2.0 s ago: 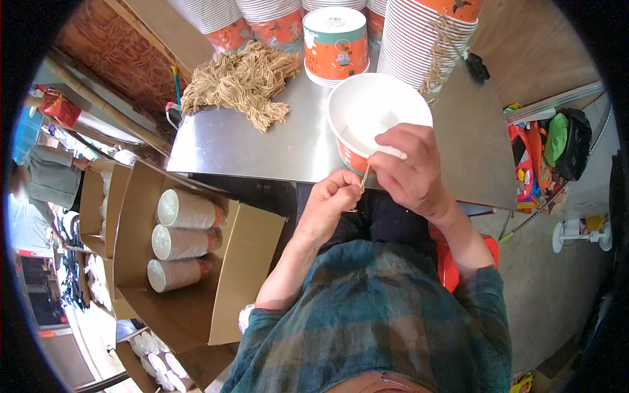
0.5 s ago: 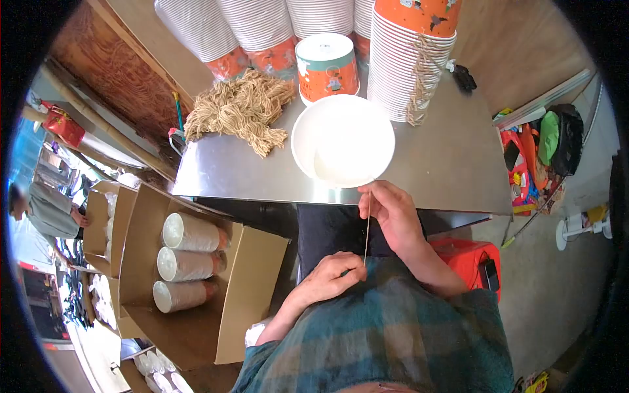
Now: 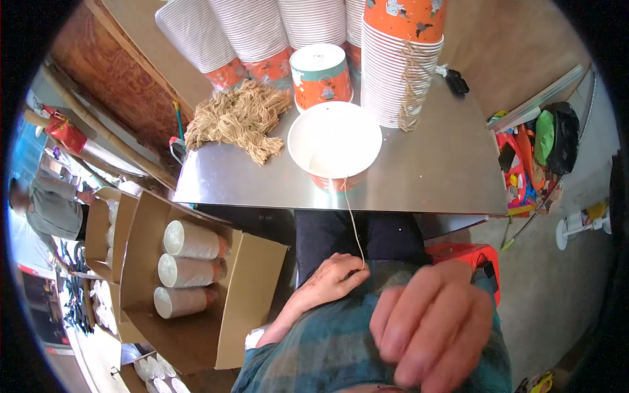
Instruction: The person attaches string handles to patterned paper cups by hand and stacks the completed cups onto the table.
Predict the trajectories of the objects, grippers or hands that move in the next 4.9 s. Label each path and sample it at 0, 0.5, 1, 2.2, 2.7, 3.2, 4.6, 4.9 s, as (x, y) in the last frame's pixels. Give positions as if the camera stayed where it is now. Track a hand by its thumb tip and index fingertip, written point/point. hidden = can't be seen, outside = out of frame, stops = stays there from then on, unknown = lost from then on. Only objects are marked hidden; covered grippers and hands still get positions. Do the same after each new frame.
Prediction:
orange patterned paper cup: (335, 145) (335, 145) (331, 145) (358, 146) (347, 160) (350, 149) (352, 136) (358, 132)
piece of tan string: (353, 222) (352, 220) (353, 225) hidden (319, 121) (329, 165) (329, 150) (325, 147)
left hand: (367, 277)/(365, 274) (363, 268)/(362, 267) (363, 280)/(358, 278) (439, 243)/(435, 235) (295, 118)/(303, 125) (302, 195)/(309, 197) (303, 205)/(315, 211) (296, 195)/(309, 202)
right hand: (444, 382)/(418, 388) outside (357, 185)/(345, 174) (391, 206)/(376, 194) (387, 178)/(392, 176) (395, 146)/(396, 146) (370, 167)/(369, 159) (376, 186)/(372, 175)

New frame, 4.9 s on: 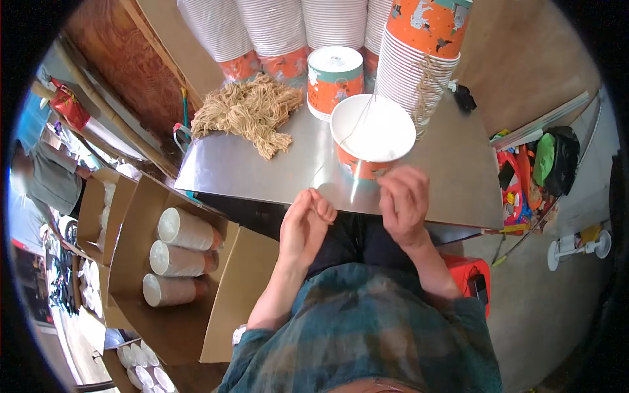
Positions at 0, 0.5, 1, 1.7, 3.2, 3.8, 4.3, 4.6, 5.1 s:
piece of tan string: (339, 147) (332, 160) (335, 152) (340, 150) (346, 142) (345, 141) (346, 141) (348, 138) (362, 133)
left hand: (306, 192)/(318, 200) (321, 185)/(332, 188) (327, 199)/(321, 182) (360, 202)/(356, 200) (366, 173)/(363, 177) (362, 169)/(361, 168) (366, 169)/(360, 171) (366, 168)/(364, 166) (365, 173)/(362, 166)
right hand: (384, 189)/(383, 179) (358, 219)/(366, 211) (369, 211)/(373, 208) (374, 191)/(380, 191) (388, 154)/(390, 150) (383, 152)/(382, 148) (374, 160)/(370, 161) (376, 154)/(376, 154) (381, 166)/(380, 162)

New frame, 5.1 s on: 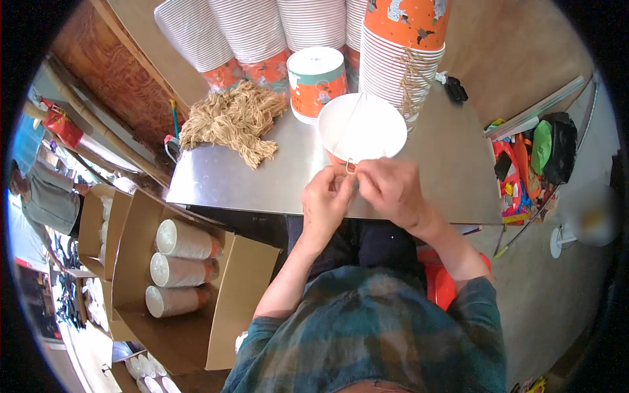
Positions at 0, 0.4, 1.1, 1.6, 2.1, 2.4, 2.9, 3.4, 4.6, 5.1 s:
piece of tan string: (342, 138) (340, 142) (341, 141) (340, 140) (346, 141) (348, 144) stops
left hand: (349, 178)/(346, 171) (348, 176)/(351, 176) (343, 179)/(346, 168) (344, 180)/(348, 171) (352, 173)/(354, 167) (353, 171)/(349, 168) (352, 173)/(352, 170) (356, 174)/(356, 169) (347, 167)/(354, 165) (351, 165)/(356, 168)
right hand: (363, 172)/(361, 168) (367, 180)/(363, 176) (354, 162)/(345, 154) (350, 169)/(347, 166) (355, 158)/(357, 154) (362, 158)/(363, 154) (366, 171)/(371, 166) (369, 172)/(371, 168) (363, 164)/(366, 161) (366, 169)/(368, 164)

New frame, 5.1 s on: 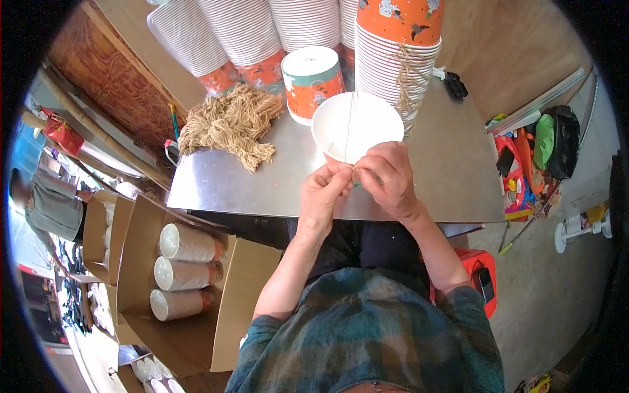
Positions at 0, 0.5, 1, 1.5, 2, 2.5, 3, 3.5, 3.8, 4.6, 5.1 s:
left hand: (348, 168)/(352, 170) (352, 173)/(356, 175) (352, 173)/(355, 176) (353, 178)/(355, 179) (348, 183)/(350, 180) (349, 179)/(349, 176) (338, 174)/(349, 175) (341, 176)/(350, 175) (343, 175)/(350, 177) (347, 180)/(346, 180) (345, 191)/(339, 176)
right hand: (362, 170)/(364, 166) (365, 172)/(365, 167) (365, 174)/(364, 169) (365, 174)/(361, 167) (364, 174)/(361, 167) (363, 175)/(362, 168) (362, 175)/(357, 167) (361, 178)/(356, 172) (364, 176)/(363, 171) (362, 180)/(359, 173) (357, 184)/(355, 175)

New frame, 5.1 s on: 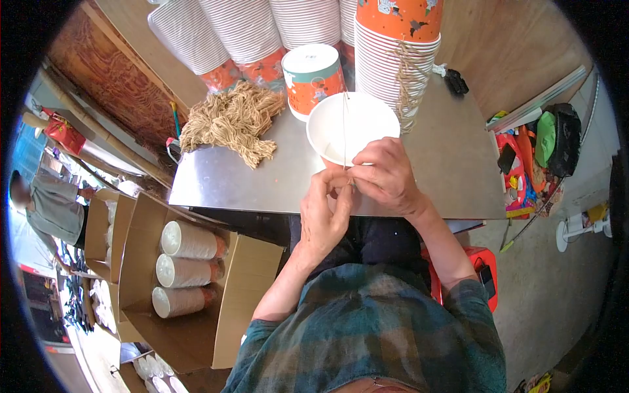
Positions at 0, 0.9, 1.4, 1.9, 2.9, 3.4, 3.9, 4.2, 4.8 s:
piece of tan string: (345, 144) (333, 142) (332, 164) (340, 173) stops
left hand: (345, 186)/(339, 171) (324, 183)/(325, 164) (321, 172)/(316, 155) (318, 179)/(321, 169) (323, 180)/(324, 171) stops
right hand: (357, 179)/(355, 170) (361, 171)/(364, 166) (366, 172)/(366, 167) (376, 176)/(376, 166) (368, 172)/(370, 163) outside outside outside outside

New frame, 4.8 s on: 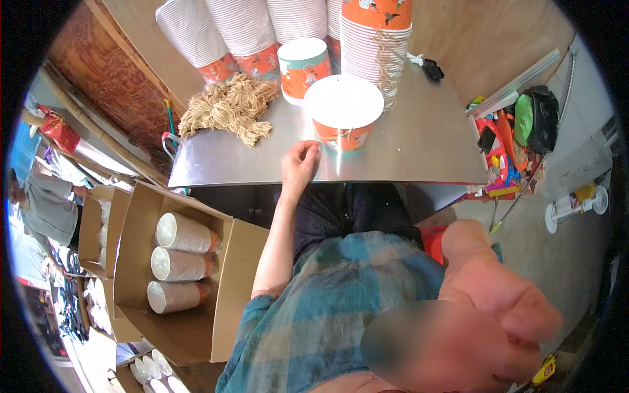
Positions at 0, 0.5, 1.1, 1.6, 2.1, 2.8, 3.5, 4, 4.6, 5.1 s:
orange patterned paper cup: (344, 112) (344, 112) (344, 112) (345, 115) outside outside outside stops
piece of tan string: (331, 140) (331, 140) (331, 140) (333, 145) outside (386, 28) (386, 28) (386, 28) hidden hidden
left hand: (314, 148)/(316, 146) (314, 148)/(317, 146) (314, 147)/(316, 144) (313, 146)/(316, 145) (313, 147)/(315, 146) (313, 147)/(316, 145) (313, 149)/(316, 147) (313, 149)/(316, 147) (306, 130)/(292, 117) (280, 103)/(284, 100)
right hand: outside outside/(335, 382) (370, 147)/(366, 133) (361, 132)/(358, 122) outside (395, 40)/(393, 45) outside (327, 46)/(319, 35) (308, 57)/(308, 52) (313, 51)/(312, 47)

